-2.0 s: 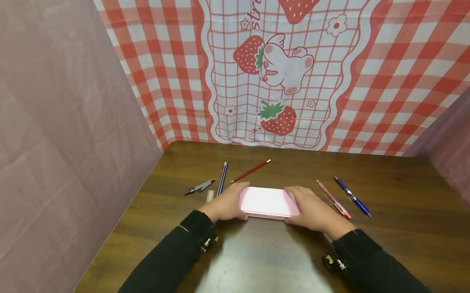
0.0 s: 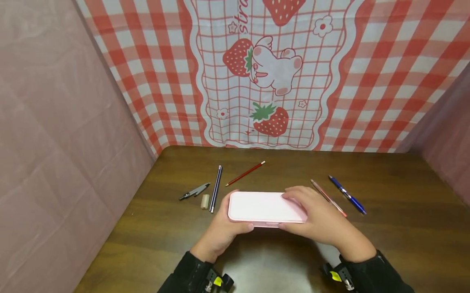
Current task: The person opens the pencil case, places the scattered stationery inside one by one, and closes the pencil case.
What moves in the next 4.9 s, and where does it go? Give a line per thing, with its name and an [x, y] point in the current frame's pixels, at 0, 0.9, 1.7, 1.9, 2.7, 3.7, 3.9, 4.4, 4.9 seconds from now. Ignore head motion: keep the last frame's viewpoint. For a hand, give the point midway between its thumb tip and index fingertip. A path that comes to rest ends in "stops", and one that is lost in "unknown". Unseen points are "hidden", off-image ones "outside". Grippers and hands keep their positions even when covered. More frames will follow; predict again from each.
pink pencil case: [267, 209] [267, 210] [266, 213] [265, 213] [273, 207] [272, 210] [273, 213] [272, 218] [273, 220]
left hand: [250, 206] [253, 207] [257, 211] [258, 212] [253, 205] [251, 207] [249, 209] [250, 217] [251, 229]
right hand: [285, 210] [283, 220] [273, 214] [274, 213] [294, 200] [294, 202] [294, 202] [299, 197] [302, 193]

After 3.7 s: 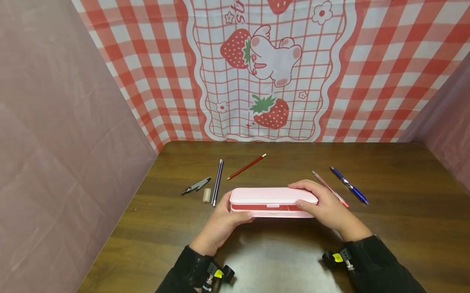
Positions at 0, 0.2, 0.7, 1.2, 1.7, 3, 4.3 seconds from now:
pink pencil case: [273, 203] [274, 205] [273, 211] stops
left hand: [252, 200] [250, 203] [251, 210] [253, 222] stops
right hand: [295, 194] [295, 194] [300, 190] [303, 186] [311, 179] [301, 199] [303, 195]

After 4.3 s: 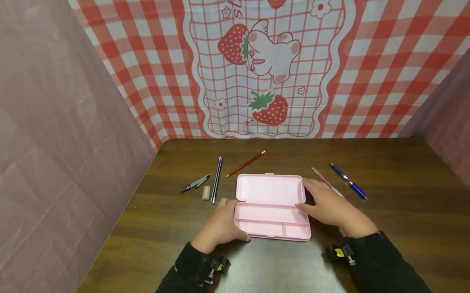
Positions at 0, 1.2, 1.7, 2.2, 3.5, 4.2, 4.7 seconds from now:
blue pen: [348, 181] [348, 181] [343, 177] [340, 171] [305, 176] [281, 190] [271, 206]
right hand: [302, 192] [355, 177] [349, 179] [347, 178] [306, 180] [284, 191] [275, 206]

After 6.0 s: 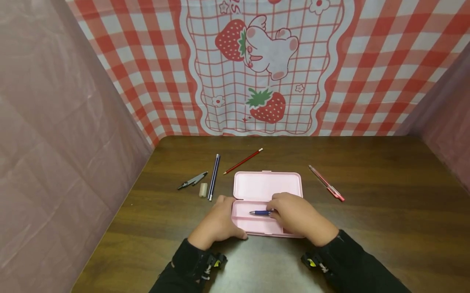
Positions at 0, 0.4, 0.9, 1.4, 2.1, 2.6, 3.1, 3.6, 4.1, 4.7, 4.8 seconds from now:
red pen: [327, 183] [327, 183] [327, 183] [327, 183] [327, 183] [327, 183] [323, 181] [323, 180] [324, 184] [321, 173] [320, 172]
right hand: [273, 214] [269, 215] [270, 215] [271, 214] [293, 194] [321, 176] [327, 179] [329, 183] [330, 186] [324, 177] [323, 177]

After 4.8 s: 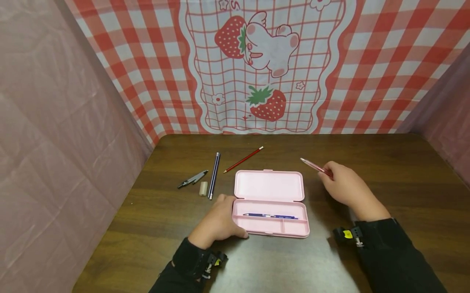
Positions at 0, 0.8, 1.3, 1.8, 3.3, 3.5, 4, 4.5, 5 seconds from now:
red pen: [321, 170] [291, 181] [275, 193] [270, 203] [269, 212] [269, 212] [272, 209] stops
right hand: [324, 175] [294, 184] [281, 197] [275, 206] [275, 213] [276, 212] [284, 205] [300, 207] [299, 213]

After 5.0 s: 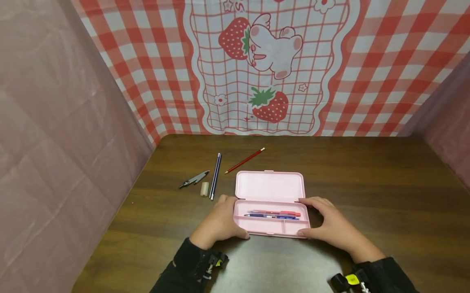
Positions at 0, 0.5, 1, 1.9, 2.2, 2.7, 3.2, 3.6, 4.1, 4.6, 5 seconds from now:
gray drawing compass: [195, 179] [195, 179] [197, 178] [201, 175] [200, 176] [201, 172] [198, 169] [208, 166] [232, 175] [243, 185] [246, 197]
left hand: [249, 219] [241, 204] [220, 177] [205, 175] [202, 178] [203, 175] [198, 172] [209, 169] [233, 177] [244, 186] [248, 196]

